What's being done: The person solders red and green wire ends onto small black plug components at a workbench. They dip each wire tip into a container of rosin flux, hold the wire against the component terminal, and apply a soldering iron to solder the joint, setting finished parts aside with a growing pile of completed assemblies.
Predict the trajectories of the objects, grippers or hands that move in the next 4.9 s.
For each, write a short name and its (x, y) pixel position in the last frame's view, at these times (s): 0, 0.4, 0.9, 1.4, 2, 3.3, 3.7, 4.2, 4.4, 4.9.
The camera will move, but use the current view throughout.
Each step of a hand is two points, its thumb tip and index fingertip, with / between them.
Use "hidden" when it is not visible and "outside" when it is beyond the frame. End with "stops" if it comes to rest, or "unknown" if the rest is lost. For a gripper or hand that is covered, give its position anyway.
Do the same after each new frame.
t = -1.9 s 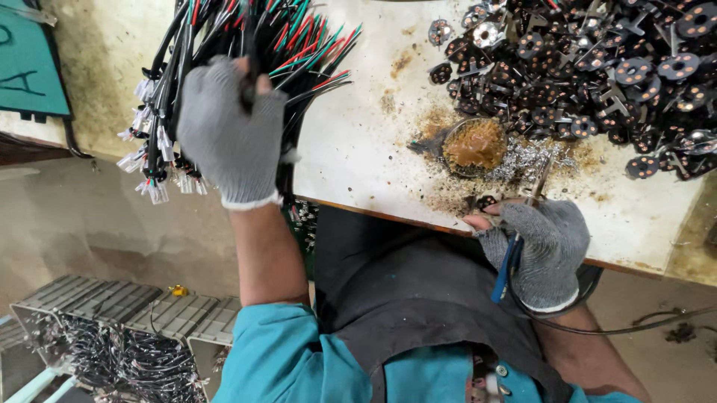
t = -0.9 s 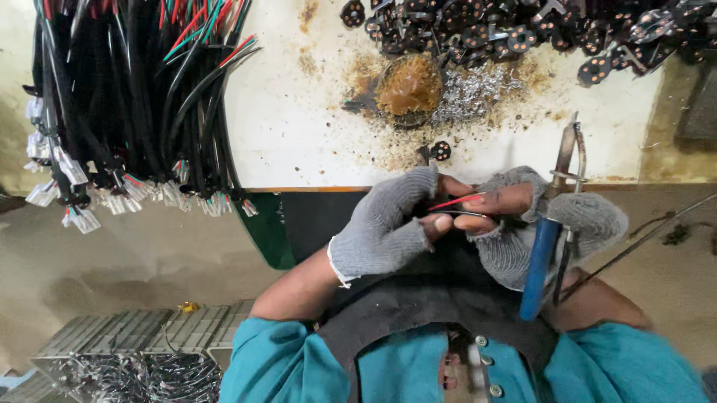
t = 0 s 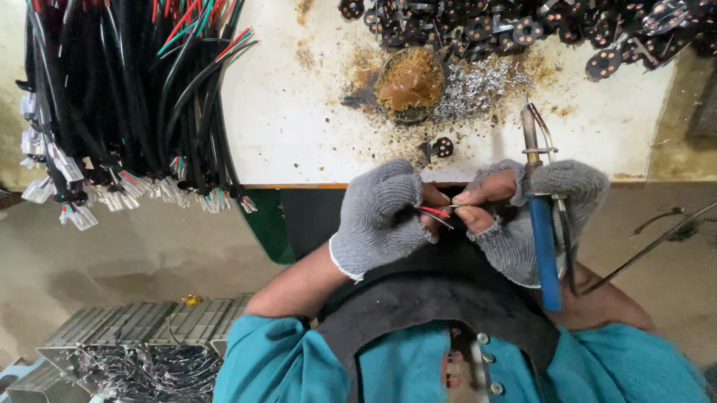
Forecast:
blue-handled soldering iron: (539, 201) (540, 198) (494, 166) (521, 186) (488, 234) (482, 230) (484, 231) (476, 231) stops
black cable with red and green wires: (419, 209) (379, 204) (352, 114) (391, 180) (411, 180) stops
left hand: (437, 224)/(433, 207) (407, 185)/(389, 186) (387, 106)/(368, 113) (409, 189)/(398, 177) (420, 198)/(406, 173) stops
right hand: (464, 206)/(472, 200) (460, 182)/(472, 181) (454, 151)/(467, 154) (462, 212)/(475, 168) (463, 227)/(463, 215) (463, 234)/(453, 209) (463, 231)/(456, 213) (464, 238)/(455, 219) (465, 238)/(457, 221) (465, 237)/(454, 213)

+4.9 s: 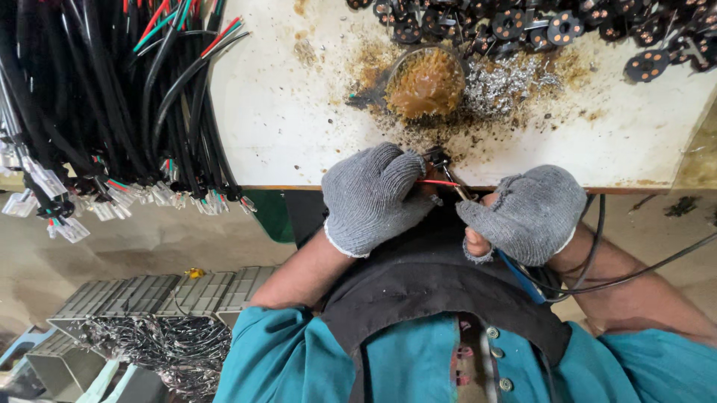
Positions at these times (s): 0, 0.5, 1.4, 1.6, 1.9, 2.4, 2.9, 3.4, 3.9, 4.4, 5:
blue-handled soldering iron: (487, 233) (496, 228) (489, 224) (495, 226) (498, 220) (513, 219) (533, 204) (537, 217) (540, 214) (534, 205) (531, 207)
black cable with red and green wires: (419, 181) (419, 180) (424, 180) (424, 180) (426, 181) (427, 179) (377, 208) (419, 201) (415, 202) (425, 204) (418, 201)
small round black plug component: (436, 156) (436, 156) (436, 156) (436, 156) (436, 156) (436, 156) (402, 177) (449, 179) (440, 167) (436, 161) (424, 158)
left hand: (429, 198)/(418, 174) (427, 194)/(419, 173) (431, 189)/(423, 171) (431, 190)/(419, 174) (432, 192)/(420, 174) (434, 191)/(424, 169) (397, 217)/(387, 203) (436, 209)/(430, 203) (434, 207)/(423, 194) (432, 217)/(440, 196) (422, 216)/(429, 207)
right hand: (474, 237)/(463, 213) (462, 220)/(463, 202) (460, 208)/(483, 209) (465, 216)/(484, 220) (467, 214)/(480, 200) (477, 212)/(498, 199) (485, 169)/(483, 152) (451, 209)/(464, 198) (461, 207)/(473, 194) (454, 203)/(464, 198) (457, 208)/(464, 200)

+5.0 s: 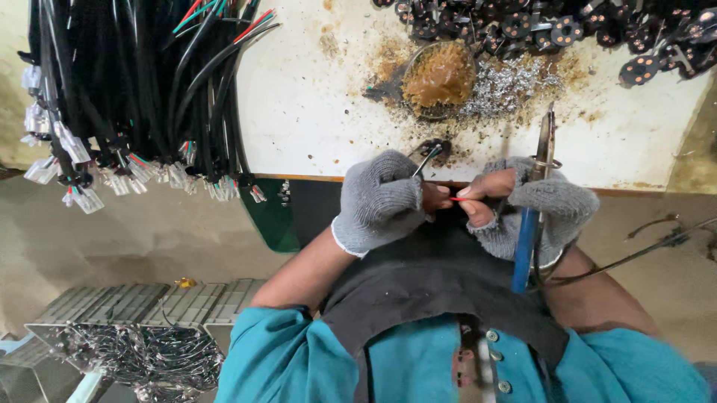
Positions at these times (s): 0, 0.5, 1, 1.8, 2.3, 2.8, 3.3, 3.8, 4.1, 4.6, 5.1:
blue-handled soldering iron: (534, 201) (571, 170) (567, 171) (557, 172) (540, 201) (496, 185) (497, 179) (499, 177) (499, 180) (502, 225) (495, 228)
black cable with red and green wires: (426, 193) (354, 103) (358, 92) (354, 111) (414, 205) (416, 180) (423, 165) (430, 165) (431, 165) (435, 160) (436, 158)
small round black plug component: (434, 149) (366, 45) (368, 30) (353, 48) (460, 179) (447, 160) (447, 149) stops
left hand: (429, 209)/(436, 197) (395, 111)/(376, 111) (395, 85)/(378, 84) (396, 103)/(371, 112) (445, 228)/(432, 221) (430, 187)/(422, 176) (429, 175)/(424, 162) (433, 168)/(432, 157) stops
right hand: (462, 202)/(469, 195) (495, 161)/(506, 161) (491, 163)/(501, 160) (490, 154)/(515, 157) (464, 194)/(477, 163) (467, 171)/(462, 160) (458, 167)/(465, 159) (459, 170)/(469, 161) (453, 173)/(466, 160) (468, 222)/(477, 203) (472, 226)/(474, 212)

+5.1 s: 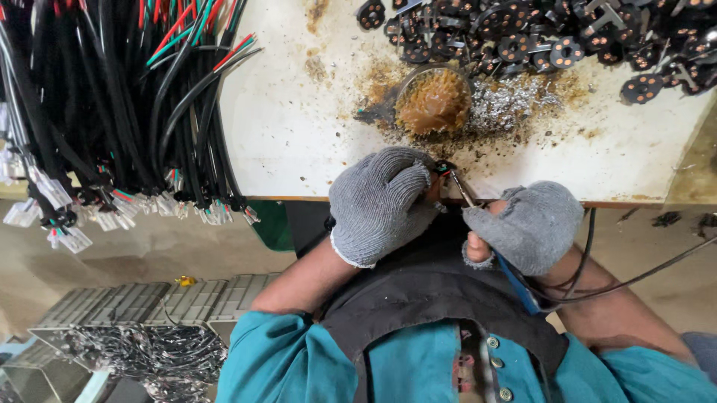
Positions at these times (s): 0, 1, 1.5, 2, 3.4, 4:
blue-handled soldering iron: (493, 241) (499, 244) (499, 238) (501, 248) (527, 218) (509, 192)
right hand: (470, 238)/(472, 225) (468, 241)/(478, 225) (469, 235)/(479, 217) (467, 246)/(478, 227) (490, 217)/(503, 206) (457, 184)/(463, 169)

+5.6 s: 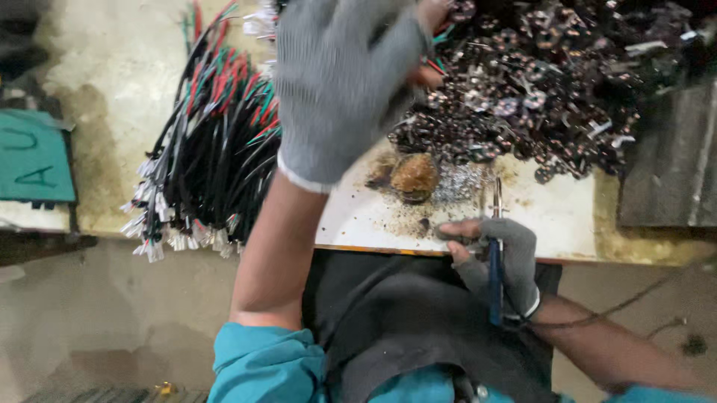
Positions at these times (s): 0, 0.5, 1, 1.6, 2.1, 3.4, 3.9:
blue-handled soldering iron: (496, 249) (617, 185) (531, 245) (490, 263) (490, 265) (471, 263) (503, 243)
black cable with red and green wires: (358, 62) (341, 73) stops
small round black plug component: hidden (549, 172) (468, 232) (435, 255) (436, 261) (398, 236) (433, 233)
left hand: (435, 118)/(452, 76) (431, 293)/(434, 277) (429, 272)/(432, 237) (424, 263)/(437, 248) (425, 274)/(423, 257) (397, 243)/(396, 230) (415, 252)/(430, 230)
right hand: (455, 240)/(462, 232) (558, 165)/(613, 155) (479, 238)/(502, 234) (445, 259)/(453, 249) (446, 267)/(453, 261) (434, 244)/(432, 230) (452, 233)/(466, 231)

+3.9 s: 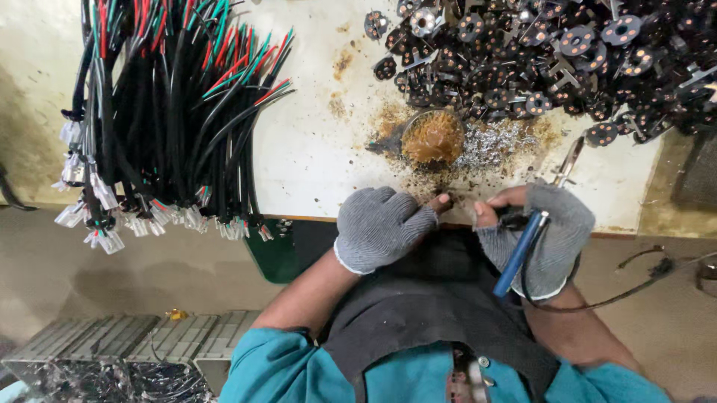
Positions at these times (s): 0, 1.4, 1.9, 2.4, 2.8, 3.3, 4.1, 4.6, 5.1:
blue-handled soldering iron: (538, 218) (502, 216) (503, 218) (558, 245) (534, 250) (545, 248) (528, 229) (545, 231) (503, 220)
black cable with red and green wires: hidden (219, 129) (93, 234) (428, 249) (435, 245) (418, 227) (424, 236) (409, 236) (365, 168)
left hand: (427, 222)/(447, 200) (240, 152)/(229, 149) (151, 200)/(147, 215) (408, 269)/(407, 260) (446, 263)/(444, 239) (439, 237)/(434, 210) (433, 245)/(424, 232) (428, 243)/(422, 231) (401, 163)/(383, 166)
right hand: (475, 204)/(491, 201) (448, 204)/(476, 204) (450, 204)/(477, 210) (478, 243)/(490, 228) (466, 247)/(463, 239) (466, 244)/(475, 231) (463, 239)/(513, 202) (476, 223)/(502, 208) (456, 208)/(484, 208)

